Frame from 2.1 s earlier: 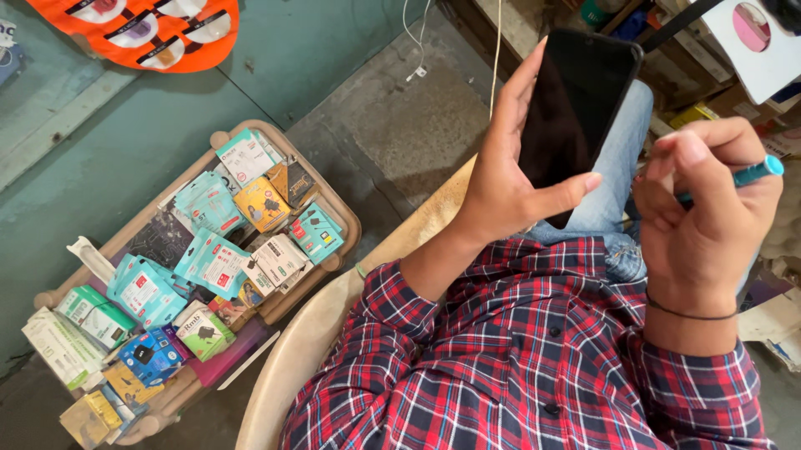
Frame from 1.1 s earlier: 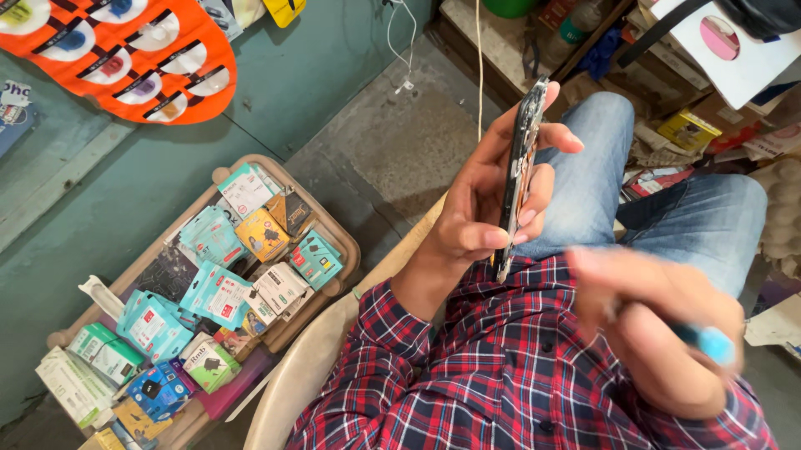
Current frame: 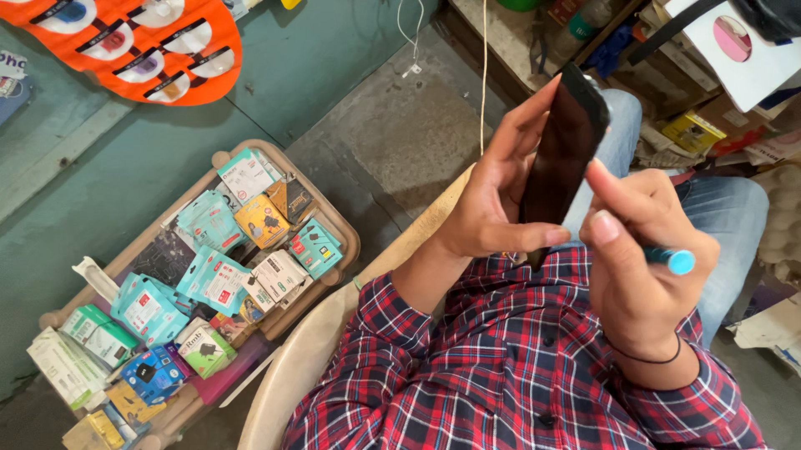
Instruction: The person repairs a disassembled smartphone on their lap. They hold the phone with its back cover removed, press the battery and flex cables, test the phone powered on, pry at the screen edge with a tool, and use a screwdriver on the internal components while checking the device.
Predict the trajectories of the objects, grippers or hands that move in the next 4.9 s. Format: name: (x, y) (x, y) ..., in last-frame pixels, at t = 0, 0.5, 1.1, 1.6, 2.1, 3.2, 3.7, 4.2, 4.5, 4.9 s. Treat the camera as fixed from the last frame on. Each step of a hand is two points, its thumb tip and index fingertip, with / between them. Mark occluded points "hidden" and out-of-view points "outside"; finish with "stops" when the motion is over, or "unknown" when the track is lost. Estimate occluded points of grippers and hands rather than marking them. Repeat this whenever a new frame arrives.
black smartphone with back cover removed: (563, 156) (575, 150) (573, 139) (569, 138) (563, 137) (548, 127) (535, 123) stops
small blue screwdriver: (661, 256) (669, 228) (702, 209) (699, 185) (679, 191) (666, 153) (615, 183) (615, 182) (618, 182) (626, 184)
left hand: (559, 238)/(550, 90) (582, 229)/(542, 100) (586, 213)/(531, 88) (584, 210)/(528, 84) (577, 207)/(524, 79) (563, 185)/(503, 70) (549, 176)/(483, 71) (551, 175)/(485, 70) (553, 175)/(488, 67) (551, 182)/(498, 69)
right hand: (597, 218)/(602, 176) (620, 196)/(625, 179) (674, 164)/(674, 179) (696, 149)/(677, 164) (654, 155)/(655, 169) (719, 169)/(666, 144) (597, 167)/(589, 163) (597, 166)/(589, 164) (599, 166)/(591, 164) (604, 163)/(601, 160)

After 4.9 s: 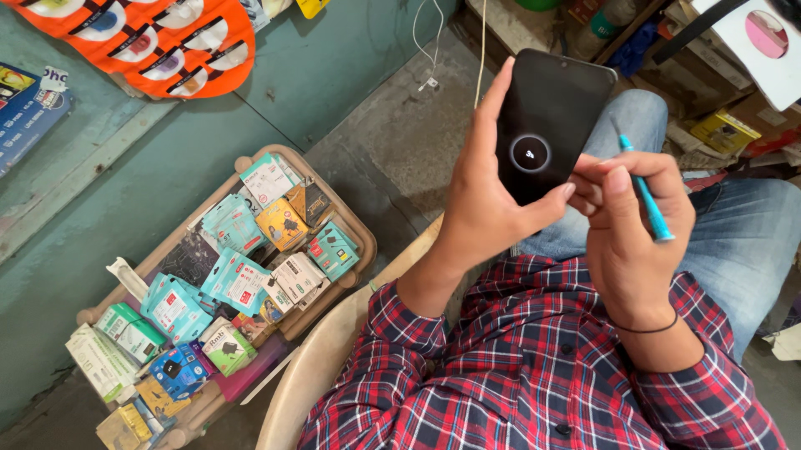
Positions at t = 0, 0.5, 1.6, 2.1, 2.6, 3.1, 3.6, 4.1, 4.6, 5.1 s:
black smartphone with back cover removed: (551, 129) (510, 154) (532, 167) (564, 151) (562, 143) (560, 142) (561, 143) (562, 143) (558, 148) (541, 160)
small blue screwdriver: (645, 190) (672, 374) (587, 245) (668, 215) (669, 211) (665, 205) (720, 176) (707, 182) (720, 192) (724, 203)
left hand: (565, 188)/(507, 76) (452, 186)/(568, 90) (477, 210)/(578, 121) (569, 215)/(542, 92) (574, 213)/(531, 92) (576, 212)/(528, 87) unknown
right hand: (620, 168)/(617, 165) outside (499, 246)/(546, 216) (612, 253)/(647, 206) (629, 247)/(654, 200) (634, 237)/(655, 190) (640, 178)/(695, 181) (643, 170)/(686, 177) (648, 184)/(696, 184) (627, 190)/(689, 204)

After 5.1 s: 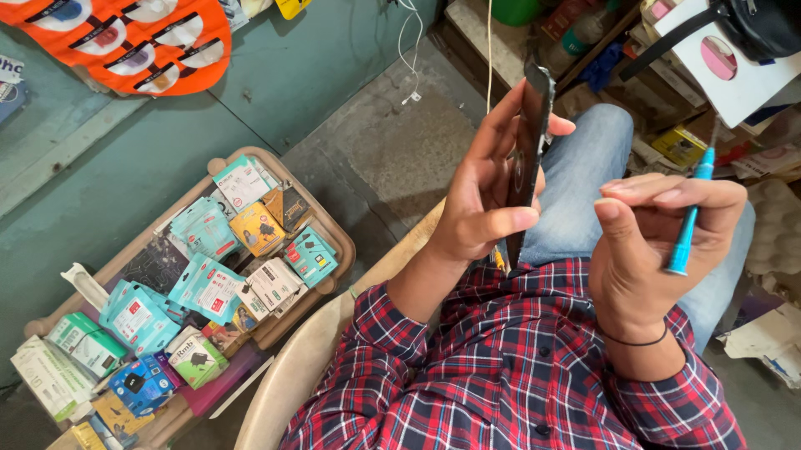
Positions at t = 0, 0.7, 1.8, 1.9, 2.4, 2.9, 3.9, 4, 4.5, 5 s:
black smartphone with back cover removed: (528, 165) (514, 162) stops
small blue screwdriver: (692, 210) (695, 208) (692, 208) (692, 208) (690, 207) (689, 206) (686, 201) (685, 201) (681, 196) (664, 262)
left hand: (529, 217)/(521, 91) (488, 206)/(542, 87) (473, 208)/(545, 93) stops
right hand: (605, 196)/(660, 210) (603, 205)/(665, 216) (604, 202)/(666, 216) (605, 202)/(667, 215) (605, 202)/(667, 215) (605, 200)/(663, 218) (602, 198)/(662, 211) (602, 198)/(661, 209) (615, 193)/(651, 202) (662, 228)/(600, 187)

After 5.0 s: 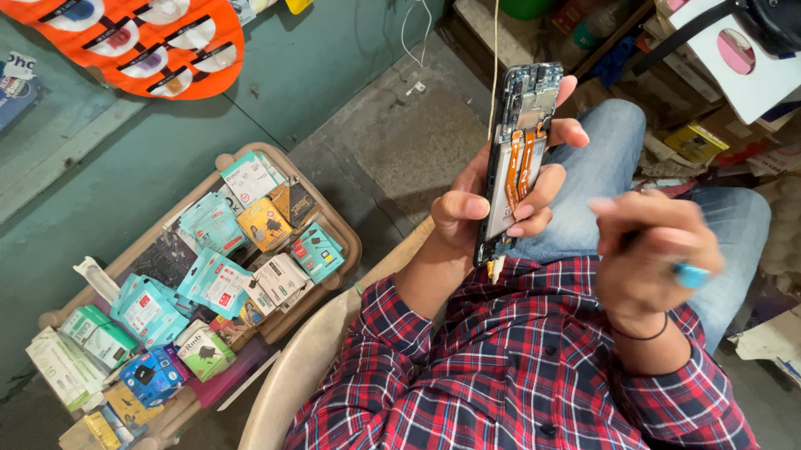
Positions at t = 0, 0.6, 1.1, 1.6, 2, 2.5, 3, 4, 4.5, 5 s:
black smartphone with back cover removed: (519, 164) (524, 165) (528, 170) (530, 169) (533, 169) (533, 169) (530, 169) (483, 137) stops
small blue screwdriver: (676, 267) (590, 241) (584, 246) (585, 249) (590, 252) (584, 252) (584, 249) (547, 279) (552, 279) (555, 279)
left hand: (477, 207)/(559, 90) (483, 206)/(564, 90) (491, 210)/(565, 96) (491, 212)/(567, 98) (495, 210)/(570, 100) (498, 214)/(569, 99) (490, 210)/(569, 97) (432, 164)/(522, 81) (424, 128)/(525, 83) (427, 130)/(526, 83)
right hand: (675, 232)/(612, 189) (556, 203)/(554, 139) (550, 201)/(555, 143) (551, 205)/(548, 148) (557, 208)/(559, 147) (551, 207)/(544, 156) (549, 205)/(543, 154) (525, 238)/(500, 210) (532, 244)/(506, 210) (521, 238)/(507, 210)

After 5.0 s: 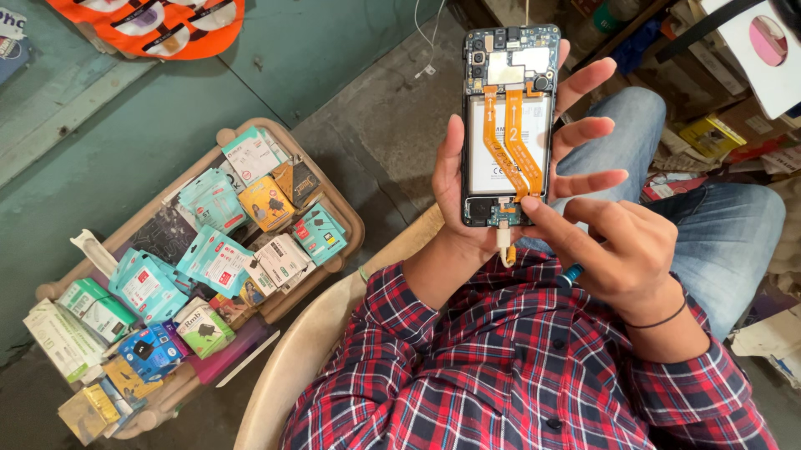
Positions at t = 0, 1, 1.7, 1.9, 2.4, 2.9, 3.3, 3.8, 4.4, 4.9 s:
black smartphone with back cover removed: (509, 126) (516, 128) (519, 127) (519, 128) (519, 128) (522, 129) (519, 128) (517, 124) (534, 113) (543, 82)
small blue screwdriver: (572, 274) (578, 277) (582, 272) (581, 270) (583, 269) (585, 271) (582, 267) (653, 241) (590, 171) (592, 131)
left hand: (447, 114)/(553, 65) (457, 111)/(556, 69) (462, 110)/(560, 67) (462, 111)/(560, 67) (462, 111)/(561, 69) (466, 111)/(562, 69) (465, 110)/(561, 69) (466, 108)/(559, 64) (484, 100)/(523, 17) (489, 72)/(521, 11)
right hand: (537, 230)/(526, 201) (560, 225)/(541, 203) (559, 226)/(543, 207) (569, 221)/(540, 207) (570, 218)/(540, 203) (559, 222)/(540, 202) (573, 223)/(531, 198) (596, 176)/(594, 155) (571, 109)/(564, 80) (574, 77)/(564, 38)

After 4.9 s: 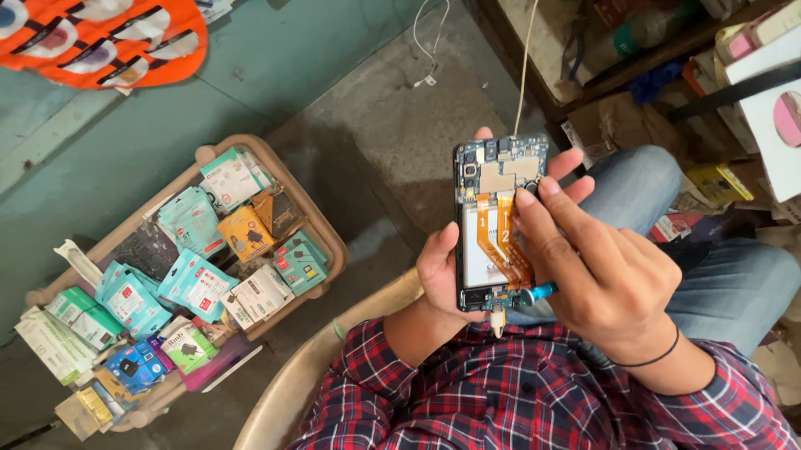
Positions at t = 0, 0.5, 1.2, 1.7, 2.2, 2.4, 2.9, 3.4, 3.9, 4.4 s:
black smartphone with back cover removed: (502, 222) (543, 166) (560, 145) (562, 147) (563, 147) (563, 145) (564, 146) (568, 143) stops
small blue screwdriver: (541, 292) (583, 227) (609, 222) (607, 226) (607, 224) (606, 222) (609, 222) (628, 227) (674, 212) (653, 213)
left hand: (443, 220)/(493, 126) (490, 156)/(531, 74) (496, 140)/(539, 52) (498, 140)/(546, 54) (499, 138)/(546, 53) (497, 135)/(548, 50) (499, 136)/(550, 51) (504, 132)/(552, 43) (506, 122)/(553, 39) (505, 125)/(548, 41)
right hand: (535, 220)/(524, 191) (587, 166)/(572, 120) (620, 153)/(598, 103) (620, 157)/(600, 105) (618, 155)/(601, 105) (615, 152)/(601, 105) (613, 152)/(602, 104) (600, 148)/(618, 111) (637, 127)/(637, 105) (623, 162)/(623, 102)

